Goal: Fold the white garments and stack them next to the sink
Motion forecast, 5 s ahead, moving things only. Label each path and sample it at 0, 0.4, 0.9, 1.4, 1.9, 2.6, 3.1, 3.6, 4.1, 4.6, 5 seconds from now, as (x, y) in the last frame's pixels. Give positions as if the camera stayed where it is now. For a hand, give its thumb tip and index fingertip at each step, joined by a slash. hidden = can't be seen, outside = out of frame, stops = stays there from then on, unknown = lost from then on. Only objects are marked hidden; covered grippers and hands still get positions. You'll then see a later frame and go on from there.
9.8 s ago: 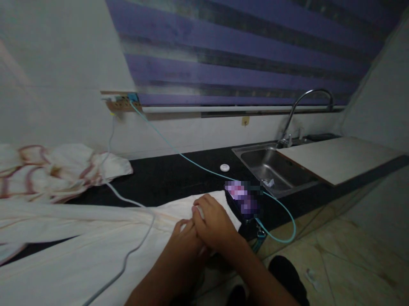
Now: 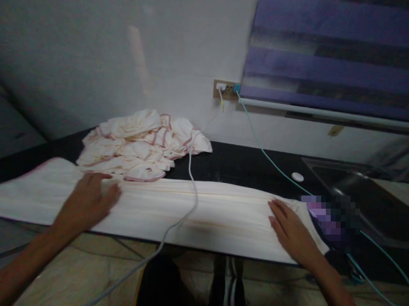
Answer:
white trousers: (173, 212) (173, 212) (173, 212) (192, 208) (189, 210) (193, 215) (178, 212) (172, 211) (167, 212) (172, 210) (183, 211)
left hand: (119, 187)/(115, 181) (231, 212)/(237, 196) (294, 202)/(288, 189) (319, 209)/(297, 197) (316, 216)/(300, 201) (329, 204)/(316, 190) (279, 204)/(262, 185) (250, 192)/(239, 179) (233, 191)/(224, 180) (236, 203)/(231, 193) (263, 206)/(257, 196)
right hand: (272, 219)/(269, 205) (314, 250)/(306, 233) (323, 246)/(318, 246) (316, 243)/(306, 234) (324, 250)/(314, 234) (350, 256)/(349, 240) (316, 213)/(313, 198) (276, 220)/(272, 204) (257, 229)/(255, 210) (289, 233)/(282, 219) (302, 220)/(305, 209)

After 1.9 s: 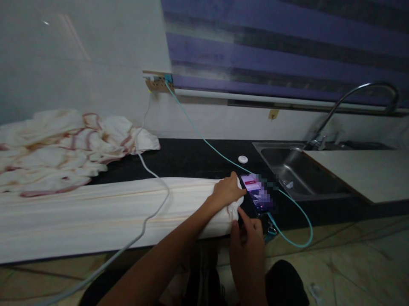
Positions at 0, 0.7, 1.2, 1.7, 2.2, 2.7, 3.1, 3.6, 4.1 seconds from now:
white trousers: (125, 217) (123, 221) (114, 222) (107, 223) (104, 225) (110, 222) (122, 220) (132, 218) (130, 218)
left hand: (246, 193)/(237, 182) (236, 178)/(233, 168) (196, 188)/(189, 174) (172, 183)/(169, 172) (157, 186)/(154, 176) (166, 197)/(167, 188) (195, 194)/(195, 186) (210, 197)/(209, 187) (198, 195)/(196, 186)
right hand: (237, 220)/(238, 209) (249, 220)/(254, 206) (234, 190)/(237, 176) (187, 204)/(191, 190) (175, 217)/(179, 200) (209, 213)/(207, 202) (225, 199)/(232, 188) (232, 193)/(239, 186) (222, 187)/(228, 180)

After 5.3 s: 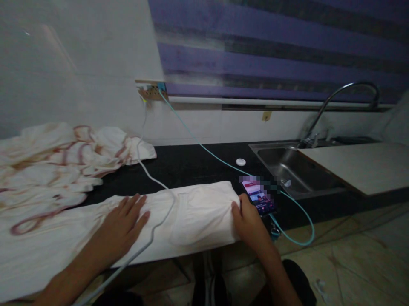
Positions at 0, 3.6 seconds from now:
left hand: (146, 218)/(147, 201) (167, 224)/(169, 205)
right hand: (236, 204)/(234, 206) (166, 240)/(175, 209)

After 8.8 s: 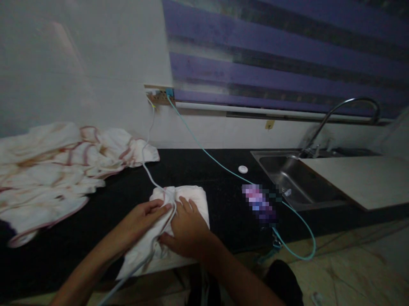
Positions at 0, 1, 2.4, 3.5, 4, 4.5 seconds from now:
white trousers: (176, 225) (189, 219) (197, 224) (231, 258) (238, 256) (245, 254)
left hand: (174, 206)/(172, 212) (186, 242)/(195, 229) (175, 255)/(196, 223) unknown
right hand: (156, 237)/(165, 207) (179, 258)/(184, 226) (192, 248)/(192, 224) (285, 250)/(253, 239) unknown

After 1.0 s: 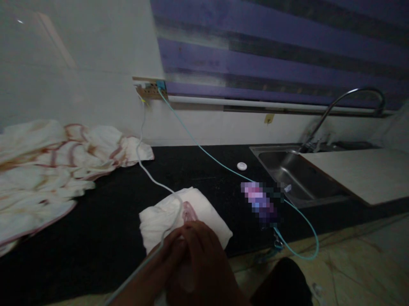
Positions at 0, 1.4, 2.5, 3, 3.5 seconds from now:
white trousers: (184, 223) (194, 227) (230, 267) (239, 262) (245, 258)
left hand: (182, 247)/(192, 232) (171, 261)/(192, 226) unknown
right hand: (173, 267)/(178, 232) (189, 252)/(189, 226) (291, 259)/(254, 243) unknown

